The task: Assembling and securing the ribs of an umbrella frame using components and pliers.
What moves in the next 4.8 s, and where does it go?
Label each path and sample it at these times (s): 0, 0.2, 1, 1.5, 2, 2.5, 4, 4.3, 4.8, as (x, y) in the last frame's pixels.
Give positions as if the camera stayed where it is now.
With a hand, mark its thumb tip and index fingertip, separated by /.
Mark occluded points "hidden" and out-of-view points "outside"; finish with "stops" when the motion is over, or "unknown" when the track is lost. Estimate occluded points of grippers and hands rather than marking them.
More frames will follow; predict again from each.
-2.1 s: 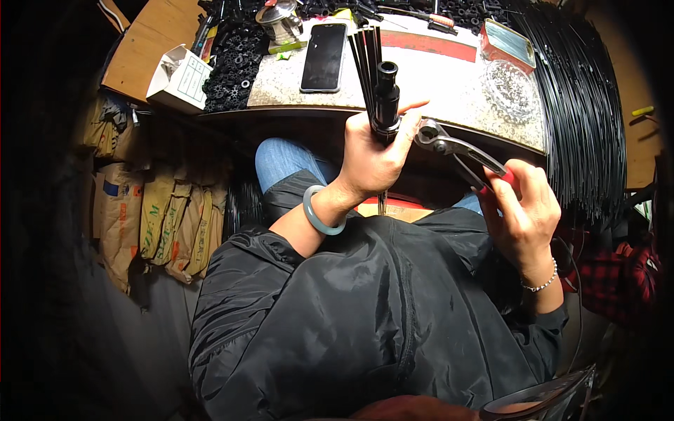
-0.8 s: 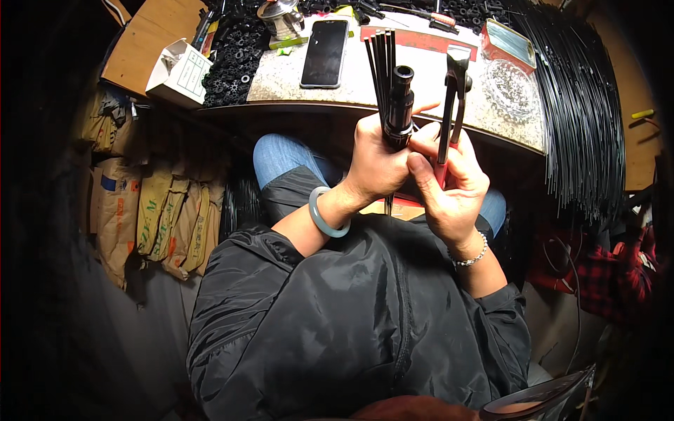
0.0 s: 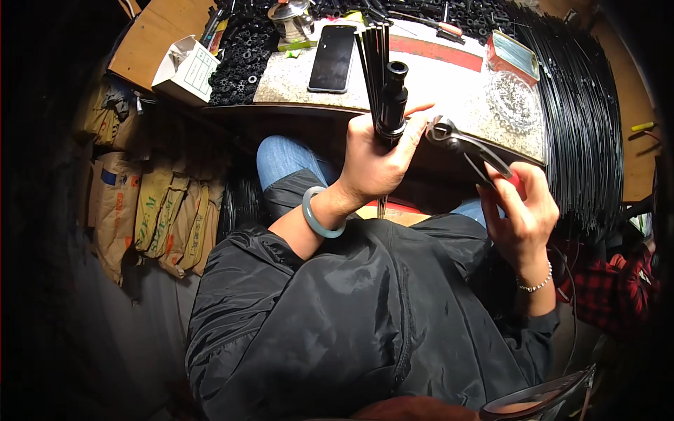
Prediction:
black umbrella rib assembly: (390, 120) (393, 119) (398, 127) (379, 134) (371, 125) (375, 128) (383, 127) (375, 120) (380, 127)
red-handled pliers: (483, 164) (483, 170) (472, 192) (456, 125) (455, 103) stops
left hand: (422, 121)/(430, 102) (422, 120)/(434, 102) (433, 133)/(445, 118) (421, 140)/(428, 124) (409, 131)/(409, 107) (415, 147)/(412, 106) (397, 158)/(394, 103) (392, 144)/(384, 104) (403, 150)/(393, 116)
right hand: (490, 188)/(496, 171) (498, 191)/(508, 185) (471, 234)/(496, 229) (453, 148)/(462, 143) (414, 142)/(415, 118) (398, 161)/(401, 148) (400, 143)/(405, 133) (398, 157)/(394, 137) (421, 151)/(418, 138)

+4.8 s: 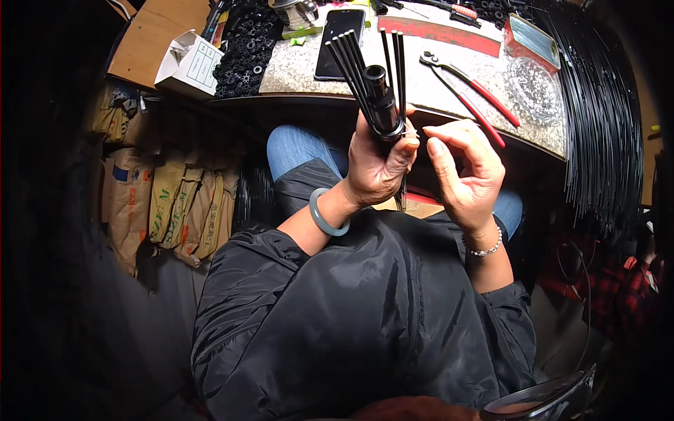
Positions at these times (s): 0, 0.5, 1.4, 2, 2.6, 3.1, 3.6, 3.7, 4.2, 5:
black umbrella rib assembly: (388, 120) (382, 130) (376, 130) (386, 132) (387, 134) (379, 129) (371, 123) (375, 124) (366, 120) (359, 126)
red-handled pliers: (471, 95) (471, 95) (489, 104) (432, 86) (430, 81) (462, 97) (478, 135) (473, 136) (498, 146) (472, 95)
left hand: (413, 146)/(402, 108) (418, 146)/(402, 107) (417, 130)/(421, 108) (421, 143)/(424, 102) (420, 147)/(418, 103) (416, 130)/(419, 100) (411, 119)/(413, 85) (410, 122)/(414, 91) (404, 111)/(410, 85) (402, 124)/(404, 102)
right hand: (433, 146)/(430, 132) (454, 118)/(464, 105) (475, 134)/(474, 129) (411, 152)/(410, 130) (405, 151)/(411, 135) (445, 152)/(448, 147) (458, 175)/(462, 171) (459, 175)/(462, 172) (479, 189)/(485, 176) (413, 164)/(415, 150)

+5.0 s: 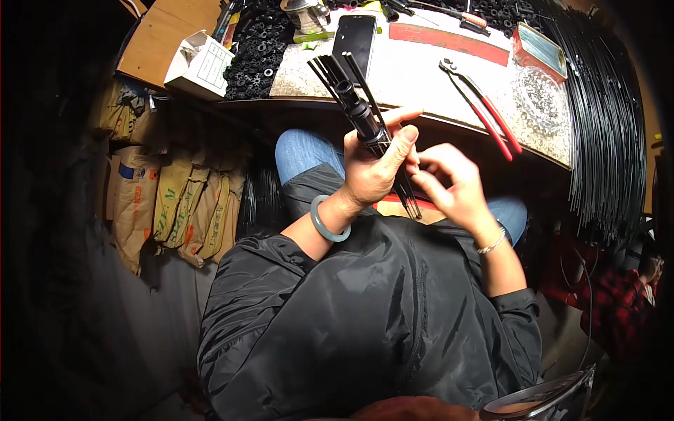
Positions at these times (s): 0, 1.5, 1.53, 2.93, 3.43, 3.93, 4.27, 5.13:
black umbrella rib assembly: (372, 132) (386, 139) (387, 139) (407, 138) (400, 135) (398, 133) stops
left hand: (414, 132)/(417, 109) (426, 143)/(425, 114) (427, 144)/(426, 113) (419, 170)/(412, 113) (415, 167)/(407, 114) (412, 163)/(405, 112) (409, 162)/(399, 108) (431, 139)/(430, 129)
right hand: (423, 171)/(425, 157) (418, 180)/(426, 169) (421, 179)/(432, 166) (427, 157)/(433, 144) (420, 158)/(427, 147) (419, 156)/(423, 145) (417, 160)/(418, 147) (489, 121)/(499, 116)

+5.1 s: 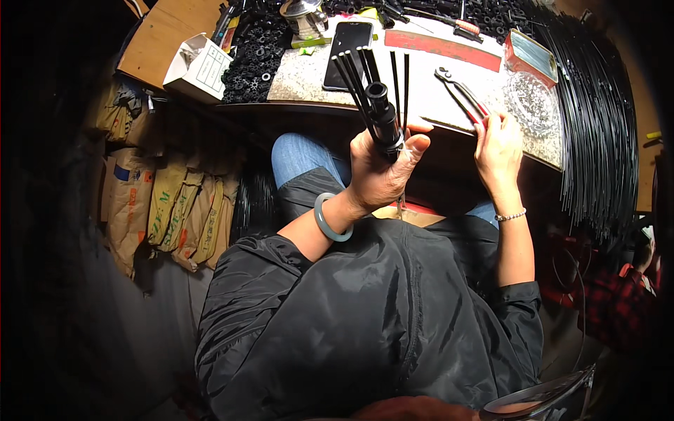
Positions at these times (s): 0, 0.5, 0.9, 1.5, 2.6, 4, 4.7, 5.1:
black umbrella rib assembly: (389, 136) (409, 135) (412, 142) (407, 138) (396, 127) (396, 128) (395, 133) (377, 132)
red-handled pliers: (470, 106) (491, 111) (466, 105) (463, 114) (451, 207) (449, 205) (455, 191) (503, 134)
left hand: (424, 142)/(424, 132) (439, 140)/(438, 120) (439, 159)/(439, 124) (436, 137)/(433, 115) (427, 135)/(432, 112) (430, 135)/(436, 122) (425, 138)/(431, 124) (419, 132)/(421, 111)
right hand: (481, 125)/(490, 120) (432, 174)/(453, 133) (420, 166)/(428, 143) (440, 169)/(457, 158) (458, 291)/(452, 245) (452, 272)/(440, 241) (464, 217)/(451, 213) (520, 162)/(514, 153)

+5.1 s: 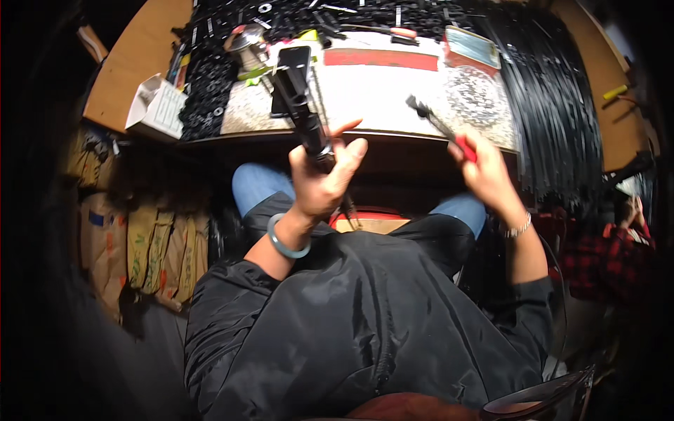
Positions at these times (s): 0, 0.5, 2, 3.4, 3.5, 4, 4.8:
black umbrella rib assembly: (319, 151) (335, 137) (357, 148) (330, 131) (325, 128) (343, 137) (341, 140)
red-handled pliers: (447, 131) (479, 89) (468, 184) (404, 121) (415, 158) (408, 186) (411, 183)
left hand: (358, 144)/(358, 124) (366, 134)/(377, 117) (392, 149)/(395, 134) (366, 130)/(374, 116) (358, 125)/(365, 108) (373, 141)/(386, 133) (369, 148)/(382, 137)
right hand: (469, 153)/(462, 147) (494, 103)/(499, 101) (403, 155)/(406, 155) (399, 162)/(384, 131) (418, 190)/(400, 166) (419, 215)/(412, 211) (423, 215)/(415, 198)

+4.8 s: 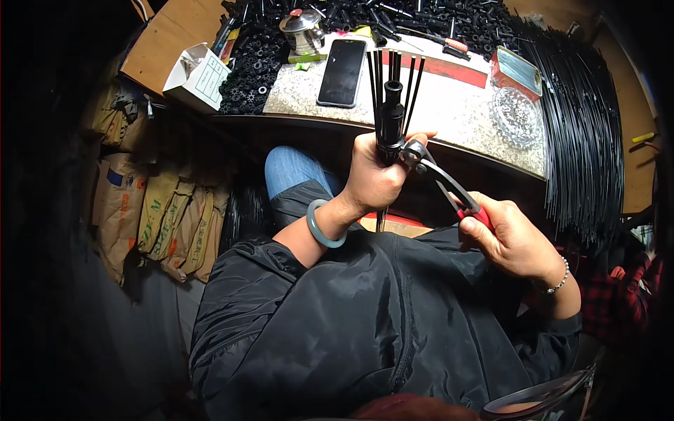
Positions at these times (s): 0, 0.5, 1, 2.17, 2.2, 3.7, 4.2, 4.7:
black umbrella rib assembly: (390, 139) (385, 133) (382, 134) (390, 144) (390, 144) (387, 139) (395, 142) (403, 150)
red-handled pliers: (452, 192) (440, 195) (439, 191) (436, 204) (437, 204) (516, 112) (525, 131) (417, 221)
left hand: (416, 151)/(429, 142) (417, 140)/(423, 136) (416, 139)/(424, 132) (418, 154)/(428, 145) (418, 154)/(428, 145) (419, 136)/(428, 125) (427, 141)/(436, 134) (430, 149)/(438, 141)
right hand: (459, 224)/(453, 206) (448, 220)/(436, 212) (450, 216)/(436, 202) (454, 222)/(428, 202) (454, 221)/(428, 201) (525, 126)/(529, 124) (502, 130)/(501, 130) (427, 177)/(436, 156)

